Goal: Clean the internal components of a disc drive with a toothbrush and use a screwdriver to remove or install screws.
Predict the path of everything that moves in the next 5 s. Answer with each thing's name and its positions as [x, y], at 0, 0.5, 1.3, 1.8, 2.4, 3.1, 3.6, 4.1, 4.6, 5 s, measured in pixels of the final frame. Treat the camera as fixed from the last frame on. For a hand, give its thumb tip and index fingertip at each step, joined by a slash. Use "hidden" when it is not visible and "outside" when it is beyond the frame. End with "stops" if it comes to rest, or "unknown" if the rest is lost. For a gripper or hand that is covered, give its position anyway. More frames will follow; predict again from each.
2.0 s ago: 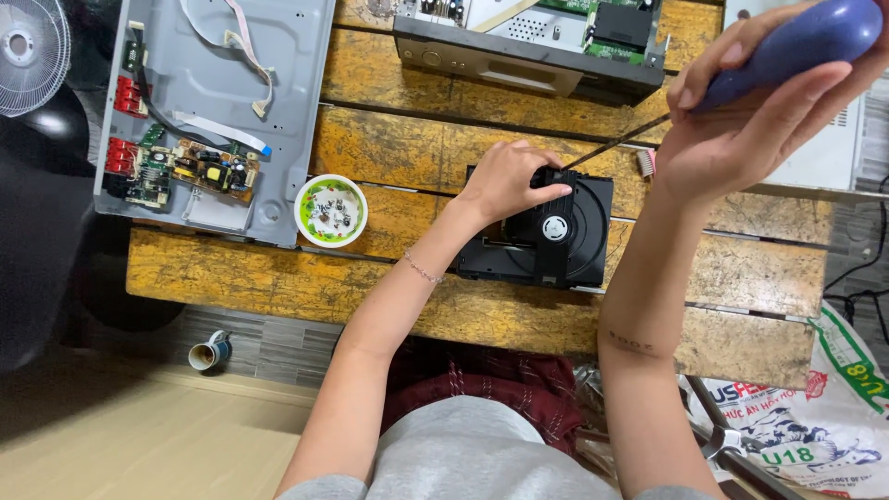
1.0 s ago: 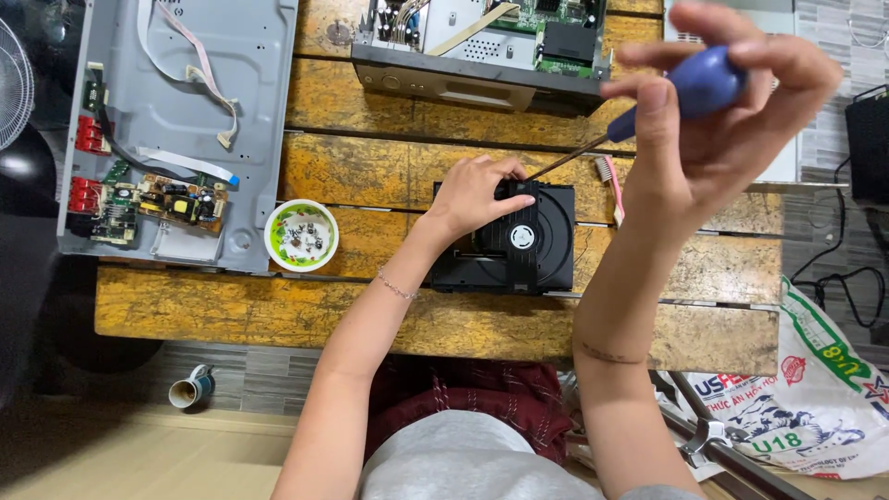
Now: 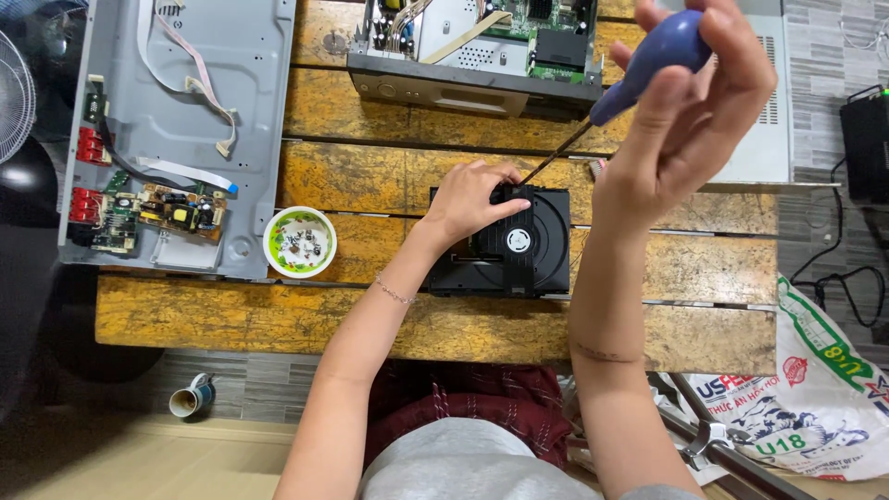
blue-handled screwdriver: [611, 103] [609, 117] [593, 116] [589, 122] [600, 116] [601, 132] [596, 130] [589, 130] [591, 128] [601, 127]
right hand: [680, 75]/[709, 28] [674, 89]/[694, 70] [668, 105]/[667, 61] [653, 108]/[661, 74] [653, 91]/[673, 55] [625, 101]/[681, 78] [623, 106]/[690, 90] [622, 115]/[674, 92] [651, 128]/[664, 79] [635, 117]/[674, 77]

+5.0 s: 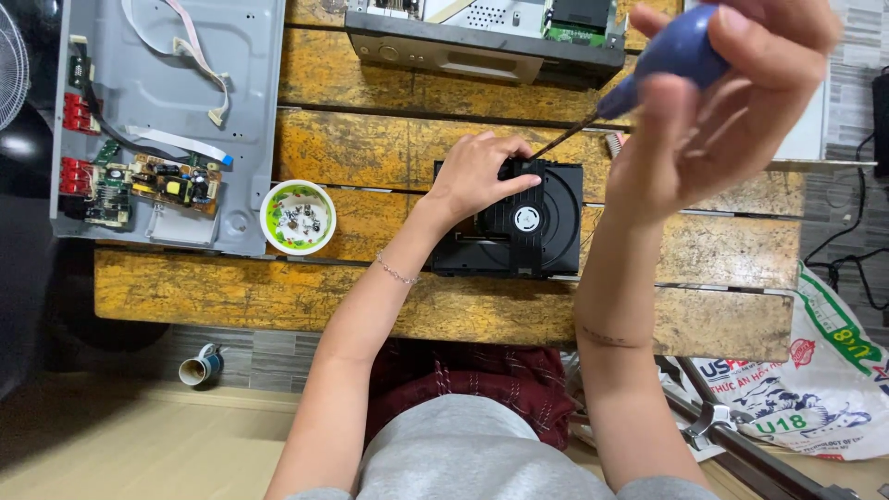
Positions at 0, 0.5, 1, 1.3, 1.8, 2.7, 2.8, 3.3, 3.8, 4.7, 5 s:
blue-handled screwdriver: [628, 93] [640, 93] [636, 84] [639, 89] [641, 98] [634, 85] [634, 80] [614, 78] [640, 95] [712, 51] [702, 102]
right hand: [671, 80]/[721, 31] [721, 99]/[720, 32] [757, 68]/[732, 16] [668, 51]/[722, 23] [658, 72]/[717, 41] [659, 45]/[719, 11] [715, 51]/[719, 3] [648, 72]/outside [692, 67]/[706, 41] [672, 40]/[679, 51] [664, 74]/[689, 25]

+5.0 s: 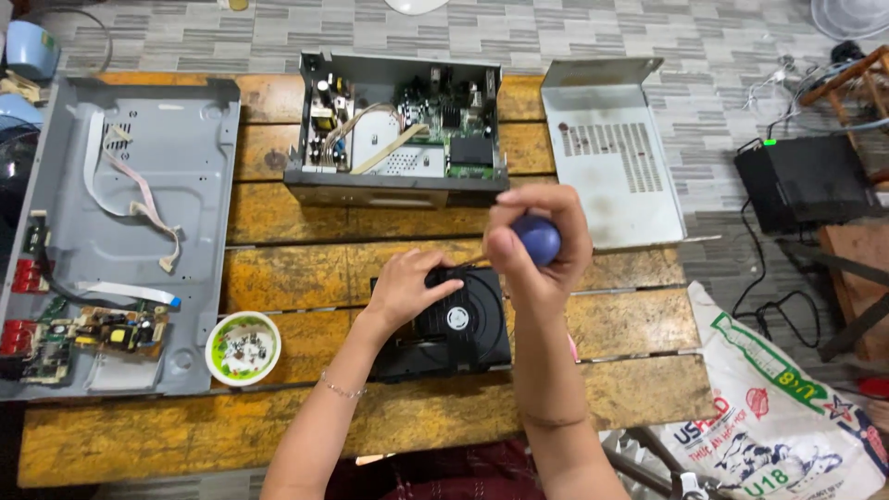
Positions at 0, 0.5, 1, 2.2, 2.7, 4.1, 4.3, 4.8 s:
blue-handled screwdriver: [525, 242] [541, 278] [501, 219] [548, 366] [611, 413] [505, 415] [546, 431] [573, 451]
left hand: [460, 285]/[450, 266] [462, 286]/[455, 268] [458, 290]/[445, 278] [456, 292]/[447, 273] [451, 285]/[439, 256] [259, 361]/[258, 344] [259, 366]/[258, 354] [253, 367]/[261, 359]
right hand: [492, 228]/[506, 193] [560, 255]/[500, 295] [480, 239]/[484, 202] [549, 372]/[577, 367] [627, 418]/[642, 422] [550, 402]/[575, 427] [595, 422]/[617, 445] [626, 445]/[645, 470]

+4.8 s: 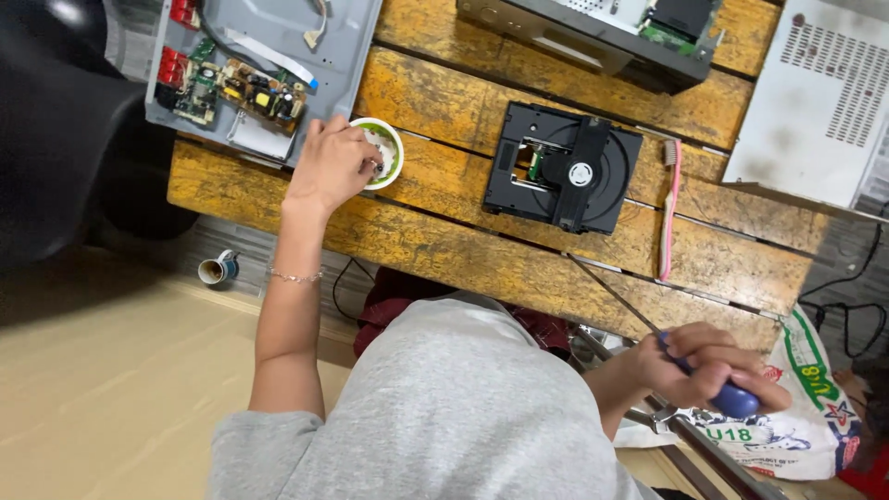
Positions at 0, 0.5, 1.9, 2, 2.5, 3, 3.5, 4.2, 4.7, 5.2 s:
blue-handled screwdriver: [667, 343] [668, 340] [670, 329] [668, 331] [680, 325] [770, 389] [733, 381] [728, 369] [728, 367] [726, 312]
left hand: [370, 166]/[378, 162] [374, 171]/[379, 162] [421, 160]/[431, 153] [462, 185]/[469, 177] [521, 187]/[516, 187] [560, 208]/[557, 211] [554, 219]/[555, 218] [541, 215]/[547, 218] [541, 213]/[546, 216] [544, 232]/[564, 201]
right hand: [728, 357]/[734, 382] [704, 350]/[721, 373] [676, 359]/[679, 321] [676, 365]/[677, 321] [724, 357]/[712, 334] outside/[868, 453] [851, 476]/[837, 428] [843, 451]/[830, 410] [850, 447]/[827, 410] [855, 387]/[821, 353]

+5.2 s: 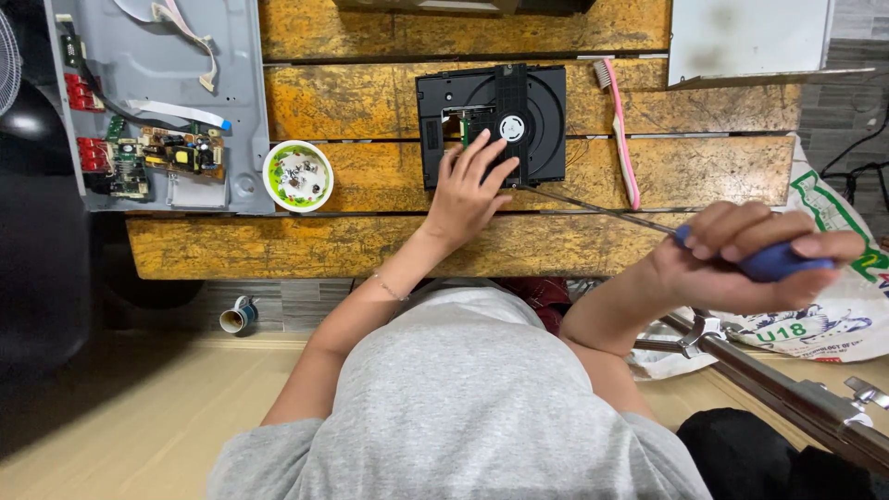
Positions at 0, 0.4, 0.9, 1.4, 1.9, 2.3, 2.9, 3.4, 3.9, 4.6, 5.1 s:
blue-handled screwdriver: [683, 235] [670, 234] [667, 234] [663, 227] [648, 210] [596, 188] [585, 205] [596, 231] [622, 219] [607, 284] [632, 291]
left hand: [509, 196]/[515, 160] [502, 191]/[514, 171] [515, 197]/[517, 171] [515, 193]/[516, 171] [516, 199]/[517, 173] [519, 191]/[508, 179] [507, 190]/[512, 173] [515, 189]/[524, 165] [510, 193]/[512, 173] [513, 185]/[526, 169] [522, 195]/[533, 165]
right hand: [831, 279]/[791, 250] [812, 274]/[779, 251] [810, 269]/[777, 246] [785, 270]/[756, 229] [611, 208]/[655, 187] [606, 213]/[587, 145] [586, 246]/[562, 180] [556, 235]/[595, 229] [636, 252]/[622, 184] [634, 301]/[554, 276] [572, 301]/[599, 292]

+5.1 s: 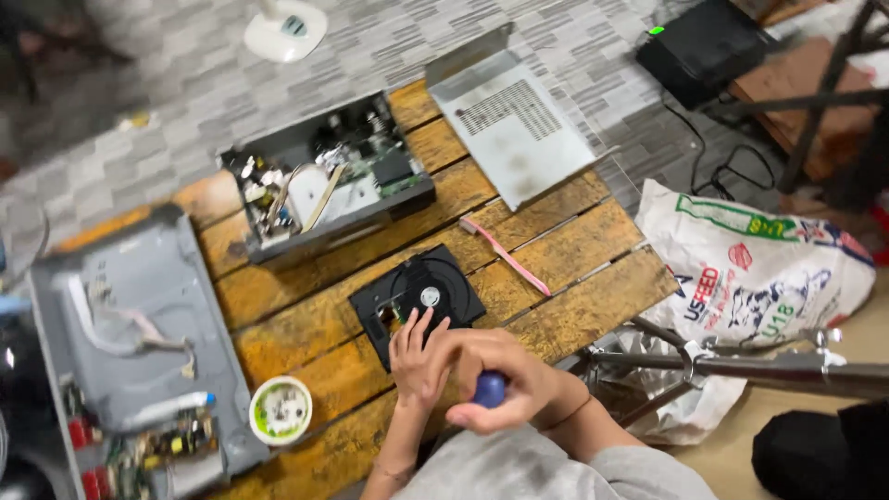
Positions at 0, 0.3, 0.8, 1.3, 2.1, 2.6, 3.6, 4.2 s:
blue-handled screwdriver: [486, 386] [474, 379] [463, 375] [455, 384] [425, 385] [469, 371] [444, 331] [440, 361]
right hand: [450, 414]/[471, 398] [474, 406]/[452, 388] [431, 427]/[424, 388] [433, 410]/[439, 381] [428, 377]/[411, 398] [463, 398]/[462, 417] [456, 333]/[434, 318] [451, 376]/[410, 356]

